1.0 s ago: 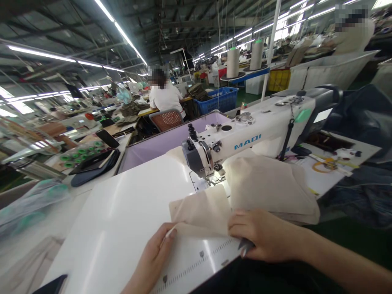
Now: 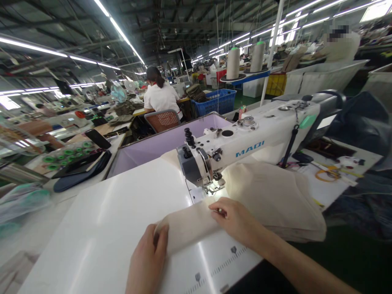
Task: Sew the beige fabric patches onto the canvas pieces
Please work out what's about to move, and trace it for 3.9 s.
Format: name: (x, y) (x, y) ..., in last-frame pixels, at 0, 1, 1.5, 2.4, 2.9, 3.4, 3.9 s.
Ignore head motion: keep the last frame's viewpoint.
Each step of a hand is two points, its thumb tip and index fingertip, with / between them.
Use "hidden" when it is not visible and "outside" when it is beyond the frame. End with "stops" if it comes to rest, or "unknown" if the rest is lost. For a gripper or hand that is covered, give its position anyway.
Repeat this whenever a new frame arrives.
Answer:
beige fabric piece: (189, 225) (191, 222) (188, 228) (192, 221) (199, 202) (199, 203) (197, 200)
metal thread snips: (220, 212) (217, 214) (216, 215) (218, 221) (219, 223) (217, 220) (216, 217)
left hand: (166, 227)/(163, 240) (167, 226)/(162, 240) (159, 230)/(155, 244) (172, 220)/(177, 221) (199, 189)/(198, 185) (199, 187)/(199, 179) (197, 185)/(197, 182)
right hand: (215, 214)/(209, 215) (213, 210)/(208, 215) (217, 214)/(212, 217) (219, 218)/(216, 221) (220, 223)/(216, 218) (220, 221)/(217, 219) (216, 213)/(217, 216)

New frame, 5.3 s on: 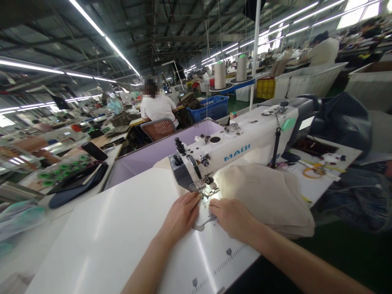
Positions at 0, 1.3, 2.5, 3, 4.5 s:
beige fabric piece: (189, 191) (179, 229) (172, 208) (171, 209) (190, 231)
metal thread snips: (213, 216) (215, 222) (211, 212) (212, 216) (220, 231)
left hand: (199, 206)/(204, 198) (210, 230)/(213, 218) (200, 207)/(203, 198) (199, 208)/(201, 196) (171, 232)/(169, 237)
right hand: (217, 213)/(213, 217) (218, 218)/(216, 221) (215, 210)/(214, 214) (216, 214)/(213, 216) (224, 226)/(216, 231)

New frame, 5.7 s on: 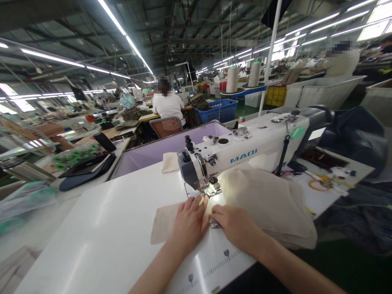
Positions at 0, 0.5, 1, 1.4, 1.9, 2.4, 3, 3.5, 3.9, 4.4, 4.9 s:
beige fabric piece: (176, 220) (178, 219) (181, 214) (177, 201) (178, 197) (177, 197) (213, 246) (209, 228) (207, 220) (202, 210) (184, 182)
metal thread snips: (214, 224) (215, 223) (215, 221) (209, 208) (213, 214) (212, 215) (218, 228) (213, 217) (215, 211) (248, 229) (248, 227)
left hand: (208, 214)/(208, 199) (209, 217)/(209, 203) (209, 228)/(215, 215) (203, 210)/(207, 206) (201, 206)/(205, 197) (201, 206)/(204, 197) (207, 226)/(212, 214) (206, 217)/(207, 208) (203, 210)/(204, 203) (210, 240)/(210, 217) (204, 203)/(202, 209)
right hand: (218, 219)/(216, 225) (218, 219)/(216, 223) (219, 217)/(215, 221) (213, 206)/(211, 210) (218, 215)/(212, 215) (219, 216)/(212, 215) (222, 223)/(216, 225) (216, 213)/(214, 217) (217, 208)/(211, 209) (245, 229)/(246, 230) (245, 224)/(243, 229)

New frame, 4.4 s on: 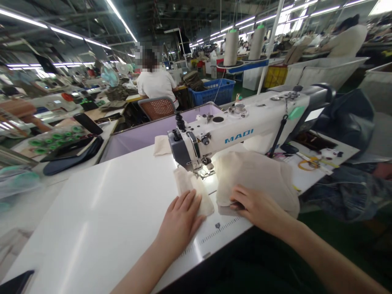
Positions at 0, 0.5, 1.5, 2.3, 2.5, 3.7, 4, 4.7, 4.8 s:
beige fabric piece: (194, 190) (175, 165) stops
beige fabric piece: (254, 180) (253, 179) (219, 204) (178, 211) (177, 214) (178, 212) (174, 216) (175, 218) (177, 216)
metal thread snips: (236, 206) (237, 205) (246, 222) (216, 201) (209, 206) (204, 202) (203, 204) stops
left hand: (201, 216)/(201, 197) (196, 184)/(194, 190) (189, 242)/(196, 218) (156, 215)/(155, 228) (158, 217)/(157, 229) (158, 217)/(154, 229) (150, 219)/(145, 233) (146, 223)/(149, 217) (156, 226)/(166, 216)
right hand: (234, 206)/(235, 207) (235, 202)/(232, 206) (251, 222)/(233, 222) (205, 200)/(209, 195) (206, 210)/(200, 209) (199, 203)/(196, 206) (206, 206)/(199, 207) (205, 203)/(201, 205) (205, 202)/(200, 204)

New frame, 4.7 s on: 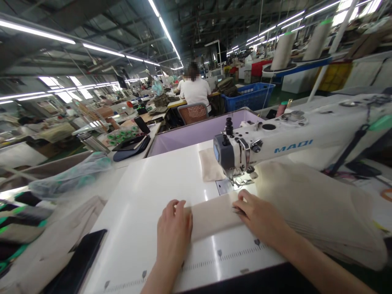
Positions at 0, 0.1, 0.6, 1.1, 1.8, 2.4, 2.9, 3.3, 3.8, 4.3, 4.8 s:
beige fabric piece: (211, 216) (213, 216) (225, 192) (223, 187) (223, 186) (221, 179) (218, 172) (216, 170) (207, 202) (207, 201) (204, 188)
metal thread snips: (238, 211) (237, 212) (241, 213) (241, 208) (240, 206) (240, 206) (238, 198) (242, 206) (244, 211) (243, 209) (238, 197)
left hand: (184, 214)/(186, 210) (192, 219)/(201, 213) (227, 184)/(225, 181) (226, 176)/(227, 176) (227, 176)/(227, 176) (234, 206)/(243, 198) (230, 190)/(236, 187) (227, 188)/(232, 183) (239, 213)/(244, 205) (239, 214)/(242, 204) (233, 195)/(236, 192)
right hand: (241, 210)/(235, 210) (241, 209)/(235, 209) (242, 212)/(239, 208) (244, 210)/(240, 208) (242, 205)/(240, 205) (244, 203)/(241, 206) (245, 200)/(239, 200) (244, 203)/(241, 204) (247, 210)/(242, 209) (247, 206)/(242, 208) (244, 196)/(240, 199)

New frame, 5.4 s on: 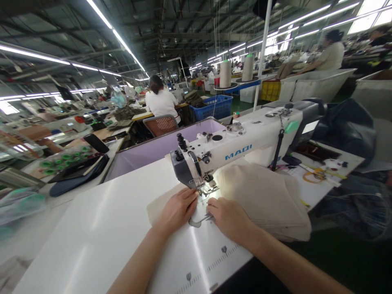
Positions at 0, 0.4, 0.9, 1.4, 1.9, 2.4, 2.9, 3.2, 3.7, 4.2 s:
beige fabric piece: (171, 201) (171, 201) (188, 230) (175, 236) (172, 219) (172, 218) (173, 219) (176, 215) (172, 198) (170, 201)
metal thread snips: (211, 216) (211, 215) (221, 212) (219, 237) (212, 221) (213, 221) (214, 224) (214, 223) (207, 208) (212, 217)
left hand: (199, 201)/(203, 197) (194, 199)/(201, 195) (172, 220)/(169, 224) (192, 226)/(198, 218) (202, 211)/(205, 199) (202, 210)/(204, 198) (204, 218)/(208, 205) (206, 227)/(213, 214) (199, 205)/(204, 202) (197, 205)/(201, 196)
right hand: (213, 213)/(210, 216) (214, 214)/(209, 212) (226, 214)/(212, 209) (222, 232)/(215, 237) (214, 216)/(210, 219) (215, 216)/(210, 219) (217, 218)/(213, 221) (217, 220)/(212, 222) (209, 205)/(207, 209) (215, 215)/(210, 218)

